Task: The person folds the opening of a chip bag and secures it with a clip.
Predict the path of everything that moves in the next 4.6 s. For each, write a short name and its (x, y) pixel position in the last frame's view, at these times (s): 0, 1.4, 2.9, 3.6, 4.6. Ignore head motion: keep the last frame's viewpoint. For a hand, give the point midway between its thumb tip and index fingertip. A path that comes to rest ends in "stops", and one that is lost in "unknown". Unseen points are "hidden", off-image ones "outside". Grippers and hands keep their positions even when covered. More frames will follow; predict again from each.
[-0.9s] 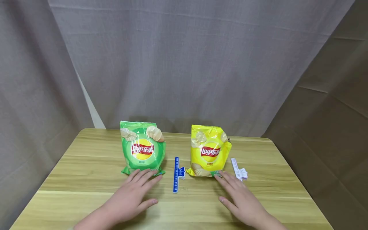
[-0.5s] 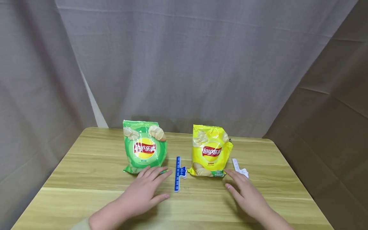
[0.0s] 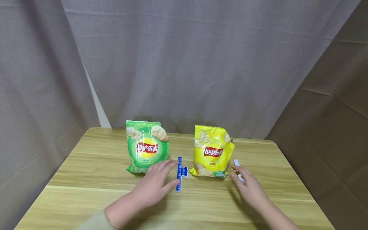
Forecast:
left hand: (186, 169) (207, 143) (222, 128) stops
right hand: (237, 168) (237, 157) (235, 151) (234, 152) (235, 155)

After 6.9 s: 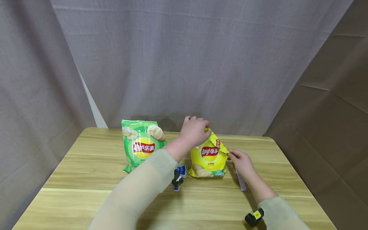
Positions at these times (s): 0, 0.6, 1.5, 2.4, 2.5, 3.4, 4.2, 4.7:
right hand: (233, 151) (234, 151) (233, 151) (235, 150) (236, 150) (250, 165) stops

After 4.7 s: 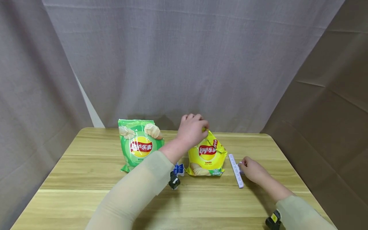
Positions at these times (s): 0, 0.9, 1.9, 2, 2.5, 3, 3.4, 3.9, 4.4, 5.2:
lavender bag clip: (237, 171) (237, 170) (237, 166) (238, 165) (238, 157) (238, 155) (234, 150) (232, 149) (229, 148) (225, 147)
right hand: (246, 165) (245, 165) (246, 162) (247, 161) (248, 157) (249, 152) (246, 148) (244, 147) (240, 146) (237, 145)

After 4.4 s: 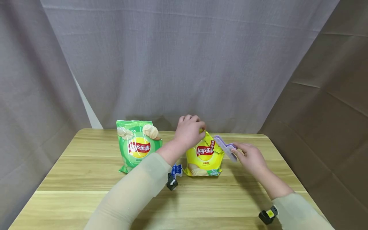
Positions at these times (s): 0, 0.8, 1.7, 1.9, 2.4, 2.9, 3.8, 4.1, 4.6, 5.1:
lavender bag clip: (227, 148) (223, 147) (218, 147) (218, 147) (218, 148) (217, 146) stops
right hand: (238, 146) (234, 145) (229, 144) (229, 144) (229, 145) (228, 143) (226, 140) stops

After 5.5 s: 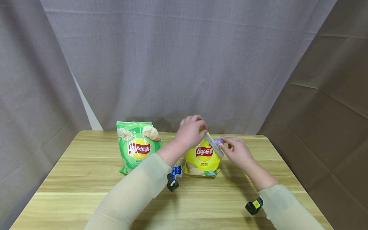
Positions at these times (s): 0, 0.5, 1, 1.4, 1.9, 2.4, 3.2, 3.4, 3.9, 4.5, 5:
left hand: (213, 131) (215, 130) (216, 129) (214, 128) (213, 128) (209, 127) (202, 132) (199, 137) (183, 151) (160, 156) (147, 154)
right hand: (225, 141) (228, 140) (229, 138) (228, 136) (227, 137) (226, 136) (231, 138) (233, 143) (235, 154) (226, 160) (203, 166)

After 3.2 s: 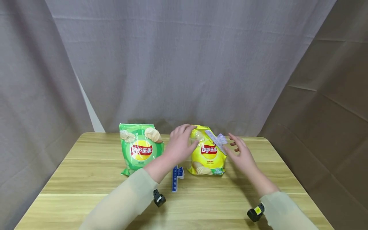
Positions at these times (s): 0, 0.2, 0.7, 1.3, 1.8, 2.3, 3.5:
left hand: (203, 134) (201, 138) (184, 152) (162, 157) (149, 156) (146, 152) (148, 123)
right hand: (232, 140) (234, 144) (236, 155) (227, 161) (204, 167) (195, 166) (172, 150)

